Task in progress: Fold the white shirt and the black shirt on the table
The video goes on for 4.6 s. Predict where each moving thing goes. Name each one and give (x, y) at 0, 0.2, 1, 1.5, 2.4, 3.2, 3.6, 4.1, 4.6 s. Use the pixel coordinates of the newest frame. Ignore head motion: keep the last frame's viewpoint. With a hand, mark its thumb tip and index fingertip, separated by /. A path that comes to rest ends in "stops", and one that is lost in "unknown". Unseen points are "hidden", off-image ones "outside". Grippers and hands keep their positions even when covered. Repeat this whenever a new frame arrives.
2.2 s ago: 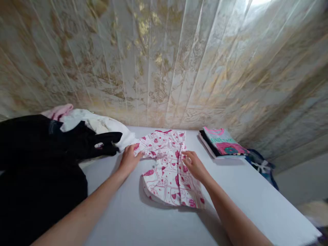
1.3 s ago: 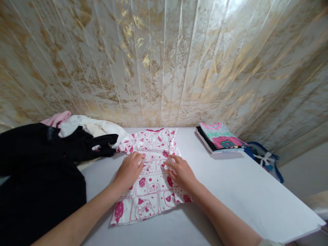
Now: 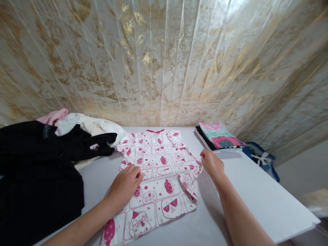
left hand: (142, 174)/(138, 180) (147, 159)/(148, 161) (151, 157)/(151, 148) (151, 154)/(150, 146) unknown
right hand: (205, 156)/(201, 157) (178, 159)/(174, 156) (152, 141)/(153, 135) (157, 153)/(161, 143) (206, 182)/(212, 193) (184, 159)/(187, 151) (158, 156)/(161, 147) (156, 157)/(158, 148) (156, 157)/(157, 148)

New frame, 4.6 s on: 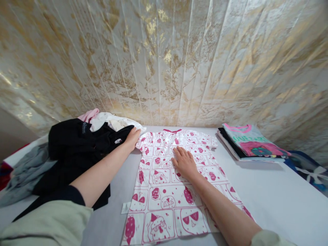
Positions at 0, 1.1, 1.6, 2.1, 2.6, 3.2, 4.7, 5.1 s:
black garment: (78, 159) (85, 156) stops
left hand: (142, 128)/(139, 124) (165, 143)/(166, 137) (161, 146)/(159, 139) (160, 146)/(159, 138) (159, 146)/(158, 138) (174, 140)/(172, 134) (167, 159)/(168, 149) (169, 177)/(168, 164)
right hand: (173, 158)/(175, 149) (170, 159)/(171, 149) (192, 149)/(197, 143) (189, 170)/(192, 159) (170, 145)/(171, 137) (194, 139)/(197, 134) (198, 172)/(201, 160) (194, 184)/(195, 170)

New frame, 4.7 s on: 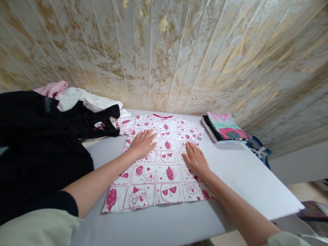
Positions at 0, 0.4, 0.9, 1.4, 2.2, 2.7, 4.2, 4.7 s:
left hand: (156, 143)/(156, 134) (158, 159)/(156, 148) (143, 178)/(144, 160) (168, 243)/(174, 207) (164, 157)/(161, 145) (162, 155)/(162, 144) (163, 156)/(162, 146) (168, 167)/(169, 153)
right hand: (184, 154)/(186, 143) (180, 163)/(181, 152) (190, 175)/(190, 158) unknown

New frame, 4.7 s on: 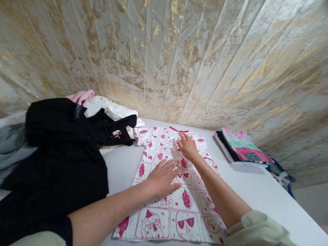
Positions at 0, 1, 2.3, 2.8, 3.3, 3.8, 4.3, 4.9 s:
left hand: (183, 186)/(183, 170) (145, 140)/(146, 132) (161, 135)/(158, 129) (163, 137)/(163, 130) (154, 131)/(152, 126) (152, 126)/(151, 129) stops
right hand: (177, 141)/(179, 134) (173, 147)/(172, 140) (173, 147)/(172, 140) stops

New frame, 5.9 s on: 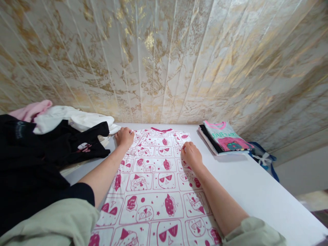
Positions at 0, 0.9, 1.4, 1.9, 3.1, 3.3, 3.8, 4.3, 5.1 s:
left hand: (132, 132)/(132, 134) (133, 132)/(132, 133) (132, 131)/(130, 131) (146, 141)/(142, 134) (146, 138)/(140, 131) (146, 138)/(140, 131) (146, 139)/(142, 133) (153, 158)/(150, 146) (146, 179)/(147, 163)
right hand: (184, 149)/(184, 148) (189, 150)/(189, 150) (179, 148)/(182, 141) (180, 146)/(182, 140) (177, 137)/(181, 132) (178, 137)/(182, 132) (177, 146)/(180, 139) (177, 148)/(179, 141) (192, 203)/(186, 183)

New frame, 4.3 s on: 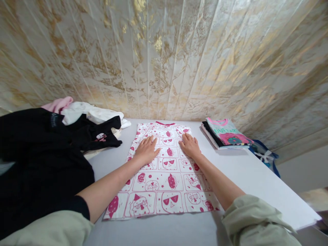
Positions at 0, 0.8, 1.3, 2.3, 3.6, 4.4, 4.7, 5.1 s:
left hand: (159, 148)/(156, 138) (153, 165)/(154, 153) (152, 170)/(153, 157) (150, 169)/(153, 157) unknown
right hand: (180, 141)/(182, 135) (193, 186)/(189, 169) (206, 164)/(201, 160) (193, 140)/(193, 140) (170, 143)/(171, 141) (169, 128)/(170, 128) (166, 127)/(166, 129) (188, 147)/(186, 150)

